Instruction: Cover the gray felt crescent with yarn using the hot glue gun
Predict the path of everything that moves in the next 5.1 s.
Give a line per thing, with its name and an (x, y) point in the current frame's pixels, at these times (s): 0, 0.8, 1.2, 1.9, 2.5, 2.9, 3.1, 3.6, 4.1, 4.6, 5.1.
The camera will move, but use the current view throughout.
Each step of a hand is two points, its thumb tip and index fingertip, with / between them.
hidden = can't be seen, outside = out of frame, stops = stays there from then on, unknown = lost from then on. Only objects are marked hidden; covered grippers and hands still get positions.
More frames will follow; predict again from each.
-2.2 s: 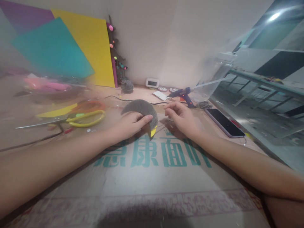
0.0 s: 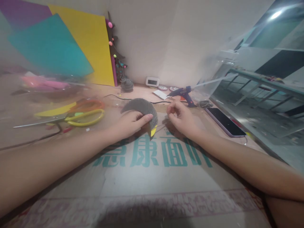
left hand: (154, 116)/(142, 130) (154, 116)/(142, 130) (154, 116)/(142, 130) (154, 116)/(142, 130) (150, 117)/(147, 122) (152, 115)/(145, 127) (152, 115)/(145, 127) (152, 115)/(144, 127) (152, 116)/(143, 128) stops
right hand: (172, 114)/(170, 113) (169, 111)/(167, 109) (168, 111)/(166, 109) (172, 114)/(172, 114) (161, 113)/(163, 122) (162, 114)/(160, 113) (163, 114)/(162, 110) (165, 113)/(163, 108) (169, 114)/(168, 113) (166, 109)/(166, 106) (166, 110)/(165, 107)

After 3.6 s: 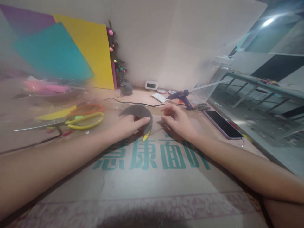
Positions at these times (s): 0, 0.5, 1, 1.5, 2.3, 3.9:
gray yarn-wrapped crescent with yellow tip: (142, 111) (142, 112) (142, 112) (143, 110) (142, 110) (136, 102)
blue hot glue gun: (181, 97) (181, 97) (181, 97) (181, 97) (181, 97) (195, 85)
left hand: (151, 119)/(143, 130) (151, 119)/(142, 131) (151, 119)/(142, 132) (151, 117)/(141, 131) (152, 117)/(141, 131) (141, 107)/(138, 116)
right hand: (164, 116)/(162, 111) (167, 117)/(166, 116) (165, 112)/(164, 110) (165, 113)/(164, 110) (165, 109)/(165, 112) (187, 90)/(185, 94)

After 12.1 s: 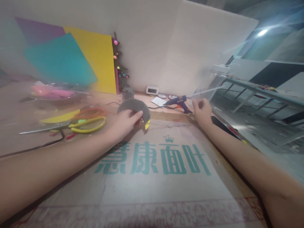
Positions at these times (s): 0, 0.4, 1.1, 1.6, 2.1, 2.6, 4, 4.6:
gray yarn-wrapped crescent with yellow tip: hidden (140, 107) (145, 112) (146, 113) (147, 115) (151, 111) stops
right hand: (194, 102)/(196, 105) (162, 119)/(159, 116) (158, 126)/(157, 128) (158, 127)/(157, 128) (157, 127)/(156, 130) (159, 123)/(162, 130) (157, 129)/(158, 132) (156, 128)/(159, 132)

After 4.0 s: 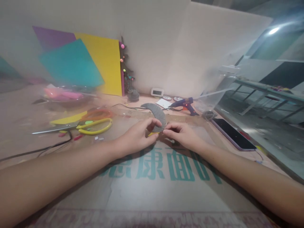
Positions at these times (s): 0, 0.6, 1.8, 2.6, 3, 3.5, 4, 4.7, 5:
left hand: (158, 135)/(160, 127) (159, 136)/(160, 128) (158, 126)/(152, 134) (159, 125)/(152, 133) (159, 128)/(154, 136) (161, 133)/(154, 138) (159, 126)/(153, 134) unknown
right hand: (163, 132)/(164, 135) (163, 131)/(165, 135) (163, 133)/(164, 135) (166, 126)/(166, 131) (163, 129)/(169, 136) (163, 129)/(169, 137) (164, 130)/(165, 135) (160, 136)/(160, 135) (160, 136)/(163, 137)

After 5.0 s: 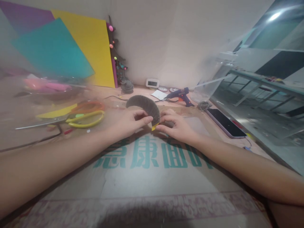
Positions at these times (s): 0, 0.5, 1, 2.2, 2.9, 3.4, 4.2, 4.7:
gray yarn-wrapped crescent with yellow tip: (147, 104) (146, 106) (146, 104) (147, 106) (146, 106) (148, 114) (148, 111) (145, 108)
left hand: (153, 117)/(148, 124) (153, 116)/(148, 123) (152, 114)/(146, 122) (153, 115)/(146, 124) (152, 115)/(148, 122) (151, 112)/(147, 124) (146, 111)/(144, 122) (145, 113)/(146, 121)

